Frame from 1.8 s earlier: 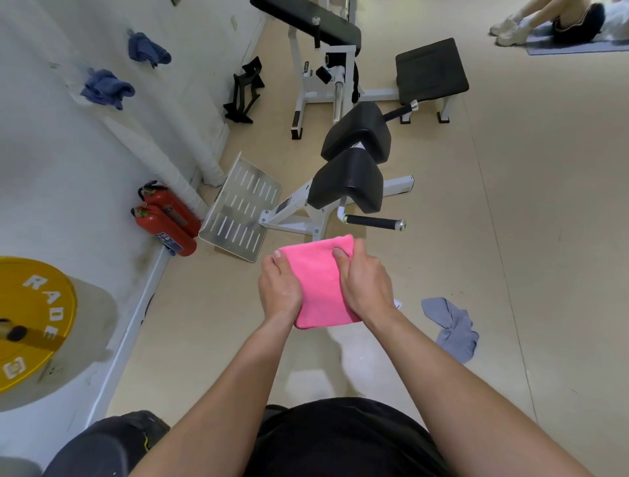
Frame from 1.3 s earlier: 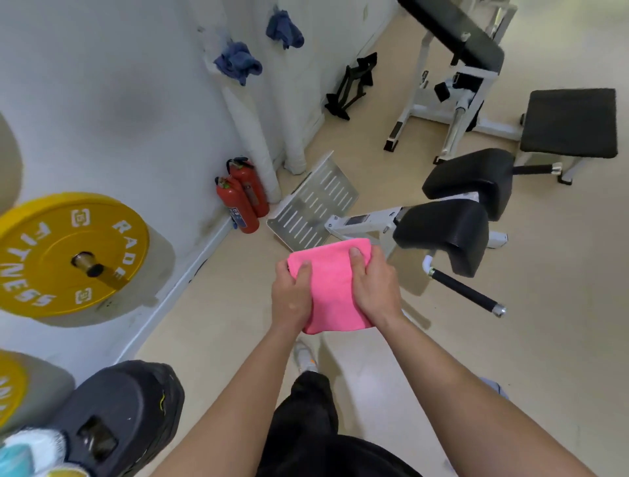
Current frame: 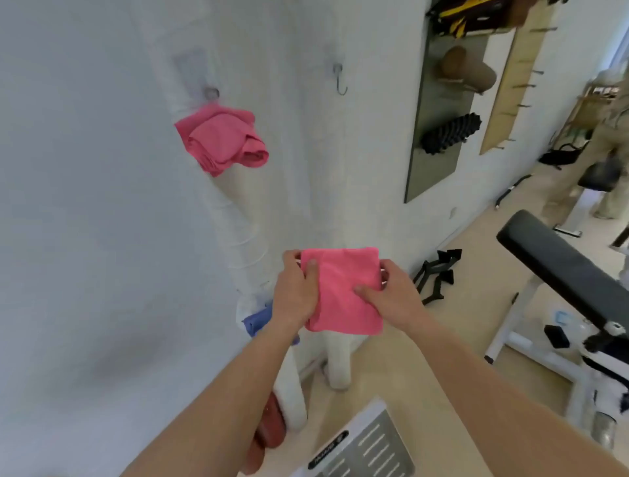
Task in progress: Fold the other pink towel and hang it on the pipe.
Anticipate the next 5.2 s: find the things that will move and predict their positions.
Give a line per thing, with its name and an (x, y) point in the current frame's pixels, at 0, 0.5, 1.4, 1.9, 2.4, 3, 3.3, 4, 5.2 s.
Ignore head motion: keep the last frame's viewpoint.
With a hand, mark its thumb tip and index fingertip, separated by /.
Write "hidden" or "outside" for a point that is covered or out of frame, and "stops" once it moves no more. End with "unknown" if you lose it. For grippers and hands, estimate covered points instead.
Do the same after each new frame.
pink towel: (343, 290) (356, 122) (341, 96) (346, 98) (349, 99) (347, 99) stops
left hand: (310, 257)/(304, 256) (326, 106)/(320, 105) (314, 92)/(311, 93) (335, 92)/(324, 75) (347, 99)/(338, 82) (342, 96)/(340, 79) (337, 103)/(337, 82) (341, 93)/(340, 77) (335, 93)/(323, 79)
right hand: (355, 287)/(368, 267) (369, 115)/(380, 100) (357, 84)/(358, 79) (352, 80)/(360, 79) (353, 98)/(344, 94) (350, 97)/(339, 82) (354, 94)/(342, 80) (353, 90)/(340, 78) (355, 85)/(355, 70)

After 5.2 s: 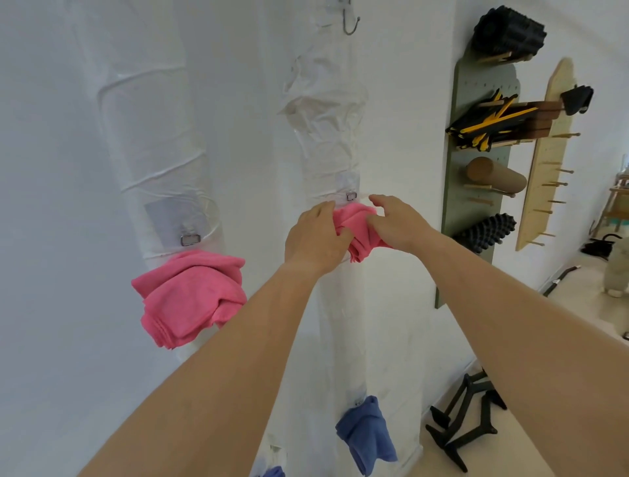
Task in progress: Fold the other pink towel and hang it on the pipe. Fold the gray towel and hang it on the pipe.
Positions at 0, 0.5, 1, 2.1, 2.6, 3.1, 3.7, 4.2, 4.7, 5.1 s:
left hand: (346, 227)/(333, 209) (322, 311)/(304, 268) outside unknown
right hand: (371, 217)/(371, 197) (355, 308)/(359, 271) outside unknown

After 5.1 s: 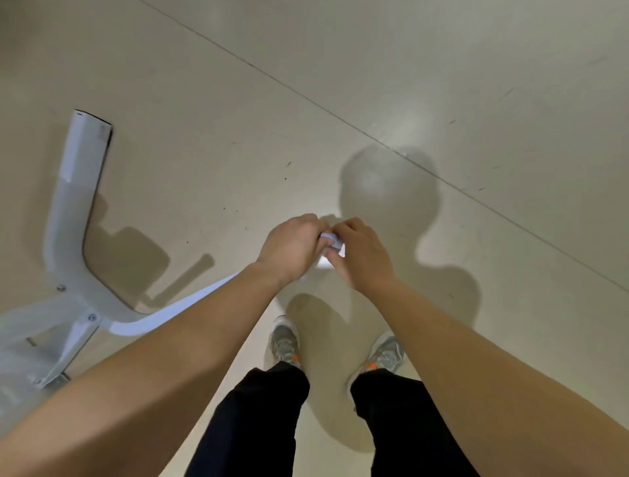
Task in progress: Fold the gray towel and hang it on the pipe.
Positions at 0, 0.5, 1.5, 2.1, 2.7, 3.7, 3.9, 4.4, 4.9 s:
gray towel: (331, 240) outside hidden hidden hidden hidden hidden hidden hidden
left hand: (327, 237)/(331, 246) outside unknown
right hand: (328, 247)/(331, 242) outside unknown

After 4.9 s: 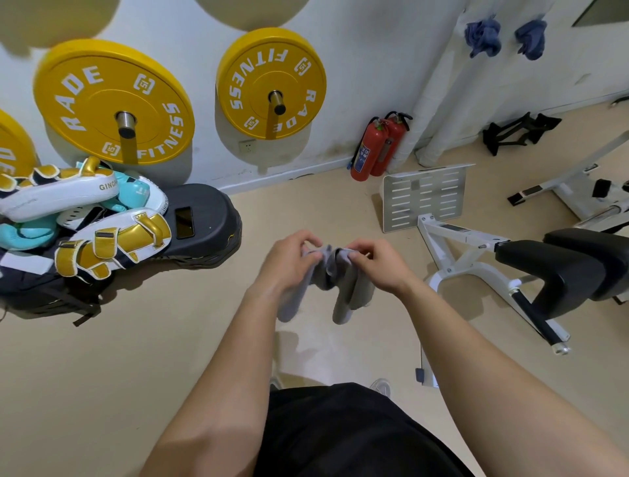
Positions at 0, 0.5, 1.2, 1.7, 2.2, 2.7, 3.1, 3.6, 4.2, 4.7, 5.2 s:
gray towel: (332, 277) (333, 281) (333, 292) (323, 286) (327, 288) (317, 293) (321, 292) (318, 293) (331, 282) (335, 275) (330, 276)
left hand: (318, 255)/(322, 246) (324, 245)/(329, 245) (311, 247)/(312, 246) (332, 262)/(337, 252) (325, 250)/(327, 249) (335, 257)/(336, 255) (330, 261)/(331, 261) (336, 251)/(333, 253) (333, 251)/(337, 240) (334, 249)/(335, 253) (293, 267)/(301, 263)
right hand: (351, 252)/(342, 257) (349, 260)/(353, 262) (350, 251)/(354, 257) (347, 255)/(347, 253) (347, 252)/(344, 251) (345, 253)/(342, 252) (345, 253)/(343, 254) (340, 256)/(338, 255) (344, 244)/(337, 246) (354, 234)/(349, 239) (358, 235)/(353, 242)

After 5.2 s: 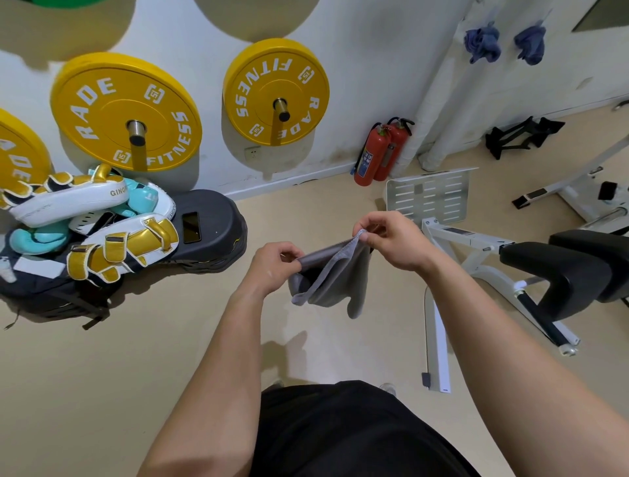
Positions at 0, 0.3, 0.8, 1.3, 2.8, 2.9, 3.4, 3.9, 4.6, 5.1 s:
gray towel: (334, 273) (333, 268) (350, 263) (357, 270) (337, 284) (338, 281) (336, 275) (345, 261) (349, 252) (356, 238)
left hand: (298, 265)/(306, 262) (284, 278)/(291, 272) (267, 281)/(274, 277) (285, 276)/(290, 269) (340, 243)/(342, 241) (339, 242)/(341, 240) (329, 251)/(338, 238) (316, 245)/(314, 243) (337, 254)/(329, 231) (296, 254)/(292, 260)
right hand: (361, 232)/(356, 240) (367, 224)/(362, 228) (405, 219)/(397, 221) (423, 226)/(415, 226) (345, 244)/(345, 246) (345, 243)/(343, 244) (355, 243)/(352, 238) (381, 237)/(377, 238) (346, 217)/(340, 218) (420, 197)/(415, 197)

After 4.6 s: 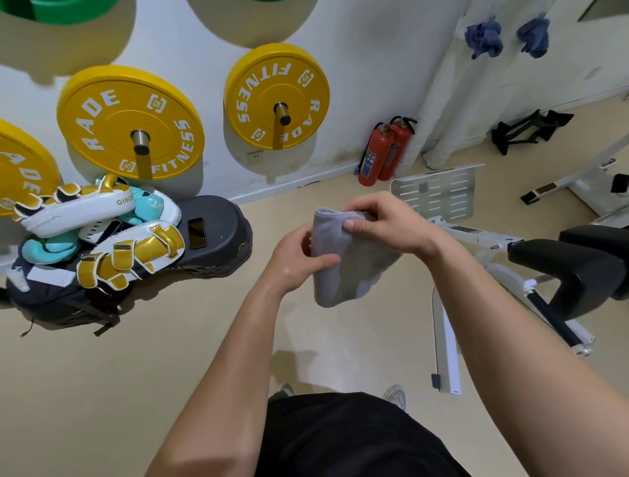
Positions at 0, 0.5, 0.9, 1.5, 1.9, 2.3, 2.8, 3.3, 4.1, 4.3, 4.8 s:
gray towel: (349, 258) (357, 243) (350, 256) (340, 269) (344, 264) (343, 260) (345, 268) (351, 264) (354, 274) (356, 276) (368, 269)
left hand: (337, 259)/(329, 237) (297, 260)/(293, 267) (296, 290)/(291, 283) (272, 247)/(266, 259) (294, 262)/(286, 262) (339, 238)/(332, 237) (351, 244)/(343, 234) (321, 222)/(322, 220) (309, 234)/(315, 238) (310, 241)/(312, 243) (328, 263)/(337, 258)
right hand: (344, 223)/(338, 225) (420, 200)/(415, 201) (405, 208)/(398, 209) (418, 241)/(416, 245) (399, 229)/(393, 227) (354, 234)/(351, 236) (354, 233)/(346, 233) (360, 227)/(351, 230) (372, 235)/(366, 240) (368, 234)/(362, 240) (391, 230)/(388, 241)

